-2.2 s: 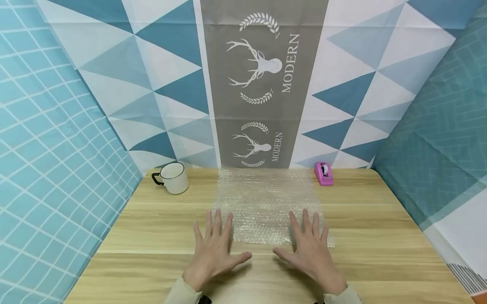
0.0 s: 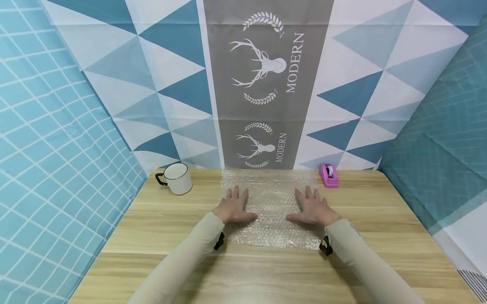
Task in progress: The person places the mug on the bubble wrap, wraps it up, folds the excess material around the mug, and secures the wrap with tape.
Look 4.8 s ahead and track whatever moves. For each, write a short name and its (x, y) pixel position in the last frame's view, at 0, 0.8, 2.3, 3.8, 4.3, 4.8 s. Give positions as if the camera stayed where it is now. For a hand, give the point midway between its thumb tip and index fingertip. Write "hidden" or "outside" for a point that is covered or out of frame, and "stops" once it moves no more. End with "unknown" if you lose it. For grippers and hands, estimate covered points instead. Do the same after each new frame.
clear bubble wrap sheet: (272, 207) (271, 207) (264, 222) stops
right hand: (288, 204) (286, 207) (279, 224) (282, 196) stops

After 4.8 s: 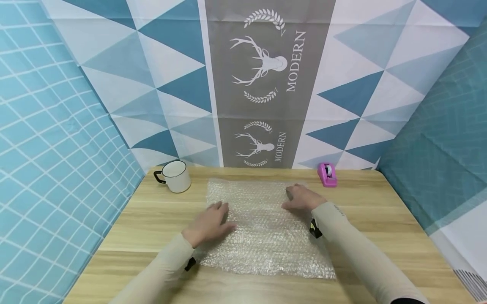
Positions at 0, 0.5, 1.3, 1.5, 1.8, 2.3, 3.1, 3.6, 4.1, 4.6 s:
white mug with black rim and handle: (176, 177) (176, 177) (175, 174) (175, 174) (175, 174) (177, 175) (194, 173) (222, 183) (244, 195) (257, 205)
left hand: (226, 216) (189, 178) (183, 175) (181, 177) (179, 179) (177, 176) (193, 177) (220, 189) (238, 202) (250, 213)

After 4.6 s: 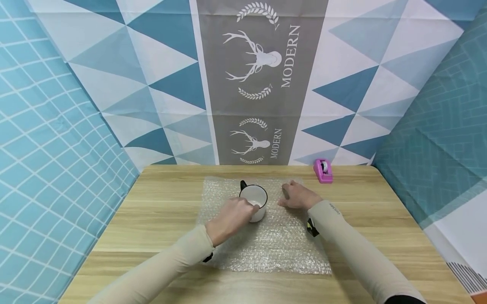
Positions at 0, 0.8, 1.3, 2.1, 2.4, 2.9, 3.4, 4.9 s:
left hand: (246, 212) (245, 214) (246, 197) (212, 168) (212, 169) (213, 180) (213, 174) (234, 189)

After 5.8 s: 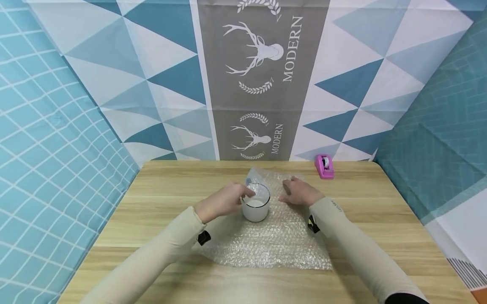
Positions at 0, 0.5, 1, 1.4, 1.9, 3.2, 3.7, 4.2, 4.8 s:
right hand: (278, 192) (278, 192) (278, 190) (286, 180) (295, 175) (292, 180) (289, 179) (271, 182) (256, 196)

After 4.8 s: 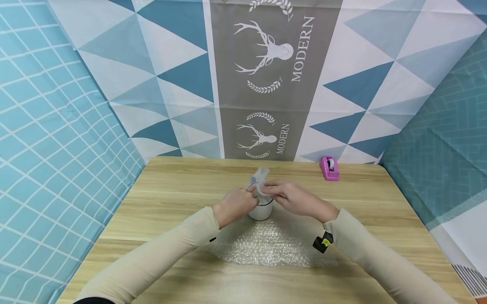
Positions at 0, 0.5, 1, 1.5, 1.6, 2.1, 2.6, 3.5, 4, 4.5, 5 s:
left hand: (248, 202) (249, 203) (249, 203) (248, 202) (248, 203) (252, 200) (249, 205) (248, 206) (254, 200) stops
right hand: (262, 194) (257, 198) (265, 172) (253, 189) (254, 189) (256, 194) (261, 187) (246, 180) (264, 184) (306, 212) (320, 233)

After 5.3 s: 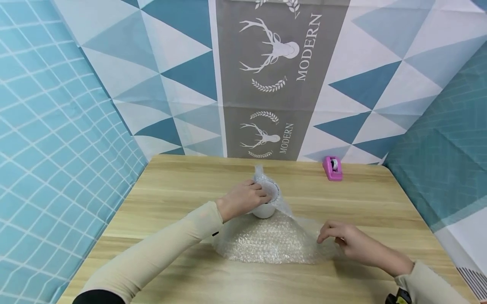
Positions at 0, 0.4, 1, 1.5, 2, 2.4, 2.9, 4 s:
clear bubble wrap sheet: (267, 223) (267, 223) (265, 222) (257, 219) (253, 218) stops
left hand: (262, 200) (262, 201) (259, 203) (258, 203) (258, 203) (256, 201) (254, 203) (254, 193)
right hand: (326, 243) (327, 235) (312, 228) (296, 199) (278, 188) (273, 193) (264, 200) (265, 205)

